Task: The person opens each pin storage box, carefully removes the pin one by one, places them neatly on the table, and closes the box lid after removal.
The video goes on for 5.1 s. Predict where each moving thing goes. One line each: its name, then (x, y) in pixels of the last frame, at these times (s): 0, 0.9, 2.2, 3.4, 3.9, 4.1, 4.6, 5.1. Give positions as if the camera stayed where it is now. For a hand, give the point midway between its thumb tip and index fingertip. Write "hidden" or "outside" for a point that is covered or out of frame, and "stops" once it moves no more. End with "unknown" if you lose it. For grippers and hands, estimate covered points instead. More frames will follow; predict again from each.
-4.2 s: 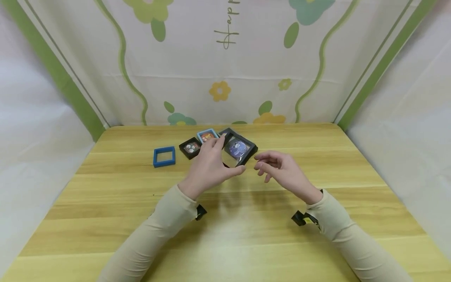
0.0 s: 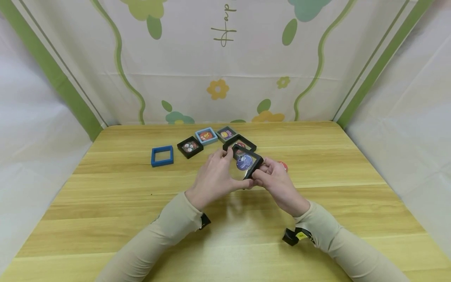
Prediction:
large black pin box: (243, 164) (241, 164) (244, 164) (248, 156) (249, 154) (247, 155) (245, 159) (243, 159)
round blue pin: (244, 162) (242, 160) (246, 161) (250, 155) (251, 154) (250, 155) (250, 157) (246, 157)
left hand: (243, 166) (239, 163) (243, 164) (248, 156) (245, 153) (243, 152) (239, 148) (237, 145)
right hand: (251, 170) (251, 163) (253, 167) (257, 162) (258, 161) (255, 163) (251, 166) (250, 167)

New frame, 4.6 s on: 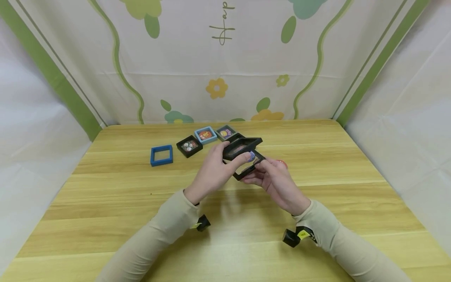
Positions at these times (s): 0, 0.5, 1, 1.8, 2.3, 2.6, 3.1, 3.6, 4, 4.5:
round blue pin: (249, 156) (245, 156) (244, 156) (244, 158) (245, 159) (246, 160) (248, 163) stops
right hand: (250, 164) (249, 165) (248, 166) (250, 163) (260, 153) (256, 155) (247, 163) (249, 165) stops

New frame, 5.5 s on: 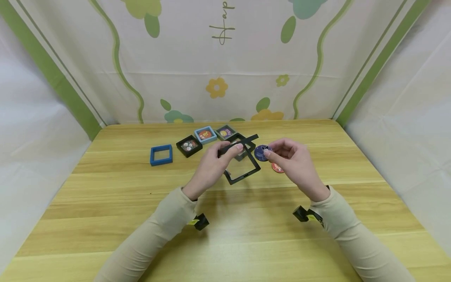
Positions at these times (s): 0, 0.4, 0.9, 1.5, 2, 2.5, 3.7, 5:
large black pin box: (240, 161) (240, 161) (240, 161) (240, 160) (240, 161) (241, 161) (240, 162) (215, 167)
round blue pin: (262, 153) (269, 146) (271, 147) (267, 168) (269, 168) (269, 168) (265, 169) (265, 169)
left hand: (236, 143) (236, 144) (236, 144) (237, 144) (237, 144) (237, 145) (238, 145) (212, 151)
right hand: (267, 151) (273, 145) (275, 145) (270, 167) (271, 166) (273, 166) (273, 161) (266, 162)

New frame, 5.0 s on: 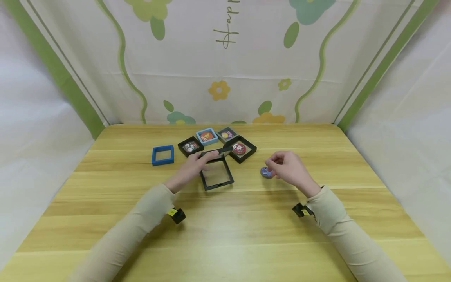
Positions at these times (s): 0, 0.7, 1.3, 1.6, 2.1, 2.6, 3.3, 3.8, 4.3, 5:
large black pin box: (216, 168) (188, 168) (185, 167) (185, 167) (185, 171) (185, 171) (182, 171) (178, 171) (176, 171) (175, 170)
left hand: (214, 152) (183, 152) (175, 151) (173, 151) (177, 165) (179, 172) (176, 176) (173, 181) (170, 183) (170, 185)

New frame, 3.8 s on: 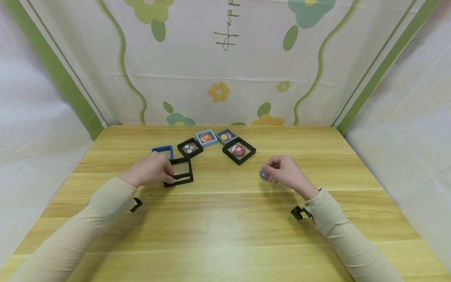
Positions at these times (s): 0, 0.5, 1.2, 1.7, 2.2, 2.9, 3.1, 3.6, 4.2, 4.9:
small black pin box: (190, 148) (190, 148) (190, 148) (190, 148) (190, 148) (190, 148) (193, 148) (194, 147) (194, 147) (195, 141)
left hand: (172, 183) (169, 185) (169, 186) (164, 183) (173, 168) (191, 140) (192, 141) (192, 148) (195, 149) (196, 135)

